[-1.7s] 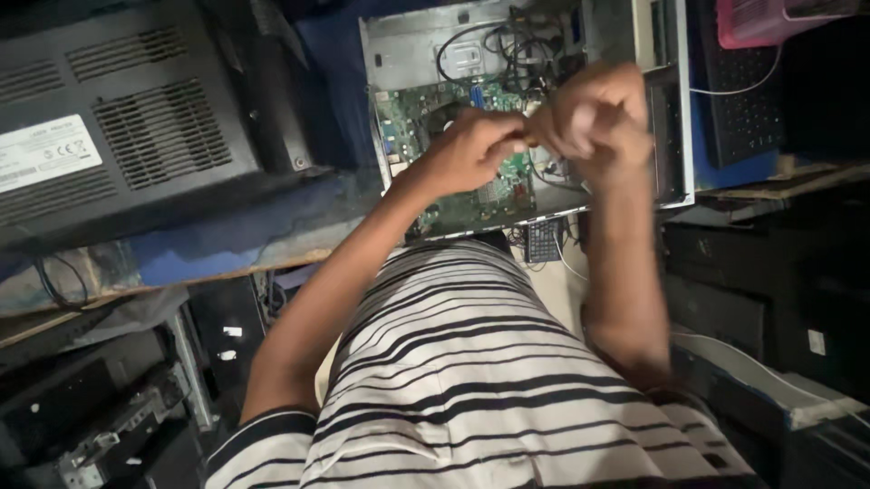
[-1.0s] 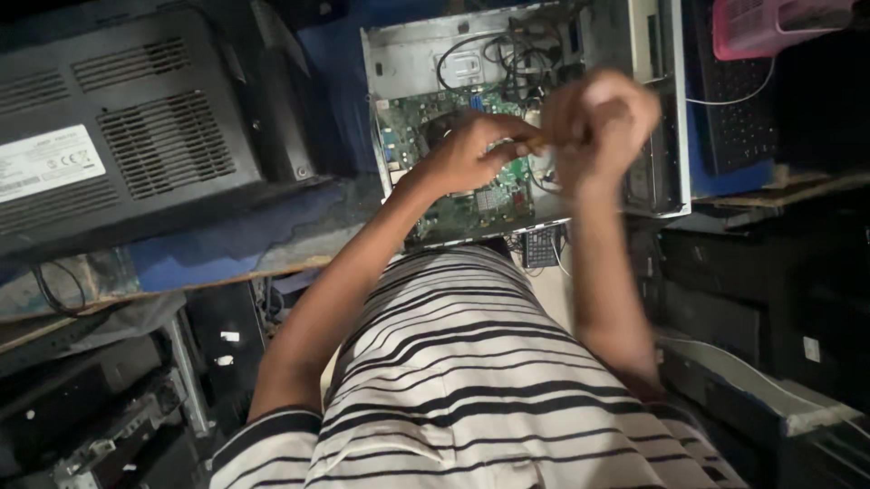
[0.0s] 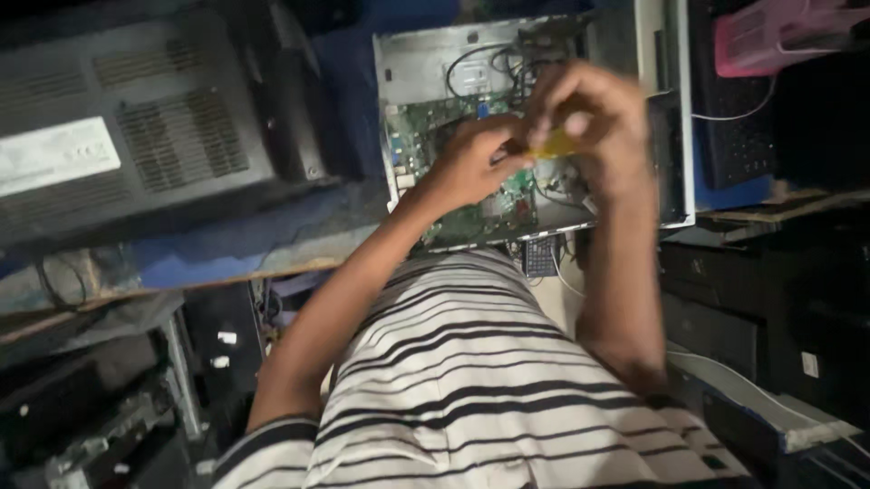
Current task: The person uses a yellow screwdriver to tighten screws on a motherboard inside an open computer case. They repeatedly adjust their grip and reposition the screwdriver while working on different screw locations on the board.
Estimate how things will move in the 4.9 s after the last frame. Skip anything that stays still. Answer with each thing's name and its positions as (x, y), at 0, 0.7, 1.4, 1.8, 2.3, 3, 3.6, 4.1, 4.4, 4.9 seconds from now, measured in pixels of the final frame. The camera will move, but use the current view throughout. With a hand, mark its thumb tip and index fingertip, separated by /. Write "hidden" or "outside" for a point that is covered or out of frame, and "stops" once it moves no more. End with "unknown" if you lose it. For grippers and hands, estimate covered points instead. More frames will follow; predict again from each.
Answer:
yellow screwdriver: (534, 149) (526, 164) (488, 162) (477, 165) (472, 160) (480, 153) (486, 147) (463, 160) (474, 156) (493, 157)
left hand: (533, 156)/(533, 141) (532, 172)/(525, 160) (489, 173)/(487, 155) (480, 169)/(473, 156) (464, 168)/(474, 156) (480, 170)/(472, 143) (464, 158)/(470, 144) (469, 167)/(475, 155) (475, 169)/(467, 153) (472, 169)/(479, 154)
right hand: (577, 106)/(553, 124) (602, 118)/(564, 153) (546, 116)/(532, 159) (514, 127)/(509, 164) (517, 121)/(489, 142) (556, 118)/(517, 144) (541, 106)/(500, 132) (498, 130)/(506, 163) (525, 120)/(491, 137) (547, 131)/(508, 147)

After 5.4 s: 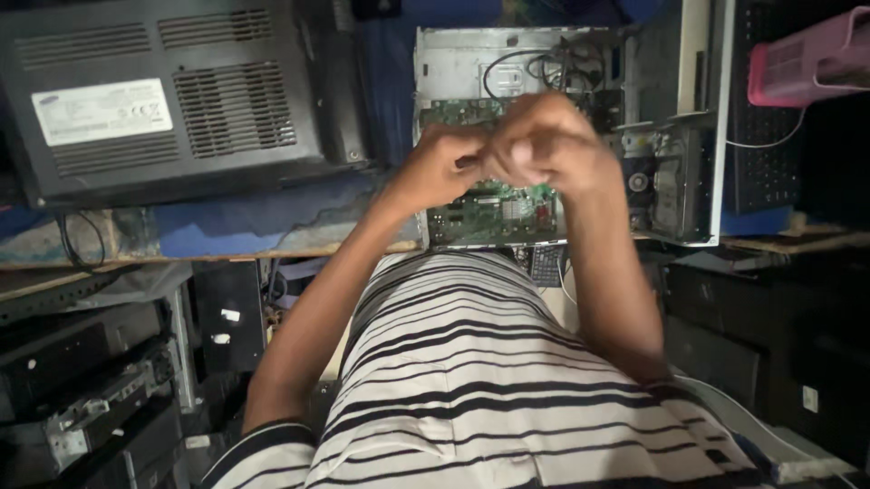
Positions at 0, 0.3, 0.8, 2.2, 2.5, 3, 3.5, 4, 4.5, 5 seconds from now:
yellow screwdriver: (481, 159) (488, 166) (643, 121) (614, 147) (616, 146) (598, 122) (553, 78) (523, 82) (521, 80) (533, 85)
left hand: (494, 165)/(499, 155) (487, 177)/(491, 160) (417, 177)/(421, 166) (411, 180)/(416, 169) (413, 181)/(418, 170) (435, 161)/(441, 150) (536, 103)/(531, 85) (512, 101)/(519, 78) (513, 90)/(525, 69) (521, 97)/(525, 85)
right hand: (523, 146)/(535, 176) (559, 136)/(521, 169) (817, 122)/(737, 130) (732, 130)/(680, 157) (748, 136)/(688, 159) (710, 91)/(645, 125) (621, 9)/(577, 39) (592, 17)/(550, 43) outside/(559, 26) outside/(553, 36)

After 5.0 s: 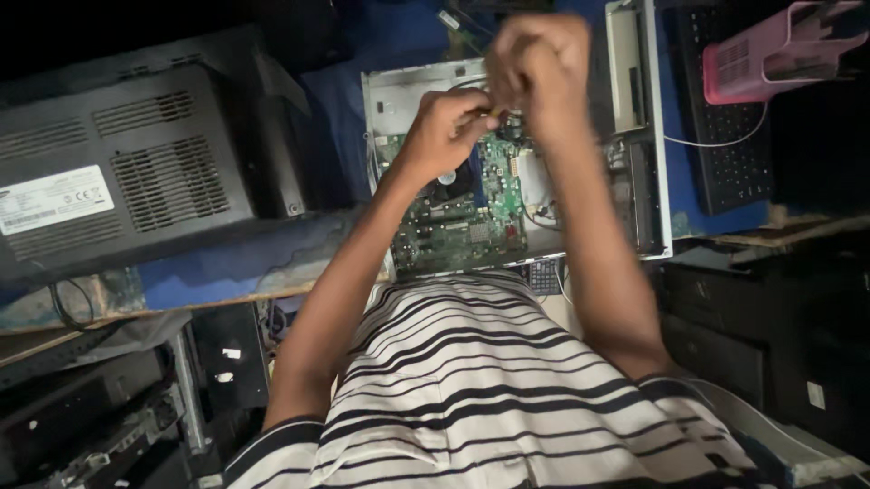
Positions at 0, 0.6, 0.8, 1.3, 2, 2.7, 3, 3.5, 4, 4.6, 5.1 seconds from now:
yellow screwdriver: (500, 109) (496, 118) (497, 113) (497, 99) (518, 89) (509, 88) (481, 111) (503, 125) (780, 207) (718, 162) (660, 150)
white and blue toothbrush: hidden hidden hidden hidden hidden hidden hidden hidden (655, 167) (655, 167) (614, 191)
left hand: (494, 119)/(497, 108) (493, 125)/(497, 111) (490, 122)/(496, 103) (491, 113)/(495, 94) (500, 118)/(502, 102) (490, 115)/(491, 98) (482, 122)/(485, 106) (478, 142)/(483, 124) (569, 206)/(567, 198) (535, 200)/(530, 193) (476, 223)/(475, 215)
right hand: (530, 28)/(511, 65) (515, 60)/(520, 98) (568, 46)/(523, 73) (523, 17)/(521, 66) (561, 30)/(526, 74) (559, 21)/(519, 72) (506, 36)/(484, 76) (566, 80)/(498, 130) outside (719, 234)/(716, 246) (633, 171)/(635, 170)

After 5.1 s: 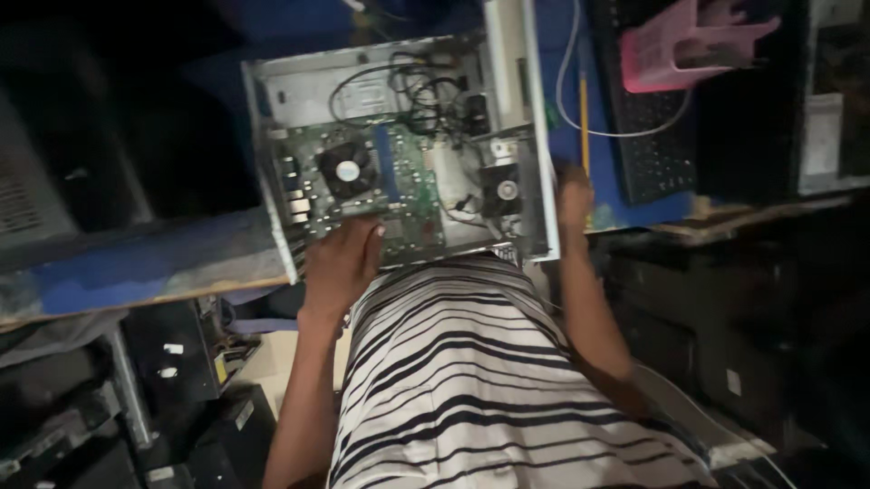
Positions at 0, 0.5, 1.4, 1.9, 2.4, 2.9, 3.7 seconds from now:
yellow screwdriver: (585, 147) (552, 151) stops
white and blue toothbrush: (525, 193) (487, 216) (404, 172) (419, 184) (409, 123) (411, 103) (409, 104)
left hand: (377, 231)/(375, 222) (331, 218)/(315, 190) (349, 211)/(316, 160) (348, 140)/(343, 116) (320, 125)/(317, 114) (322, 138)/(320, 126) (341, 126)/(339, 120)
right hand: (563, 168)/(567, 166) (509, 239)/(508, 226) (433, 211)/(443, 210) (422, 206)/(425, 203) (406, 143)/(406, 138) (407, 127)/(412, 128) (408, 130)/(410, 127)

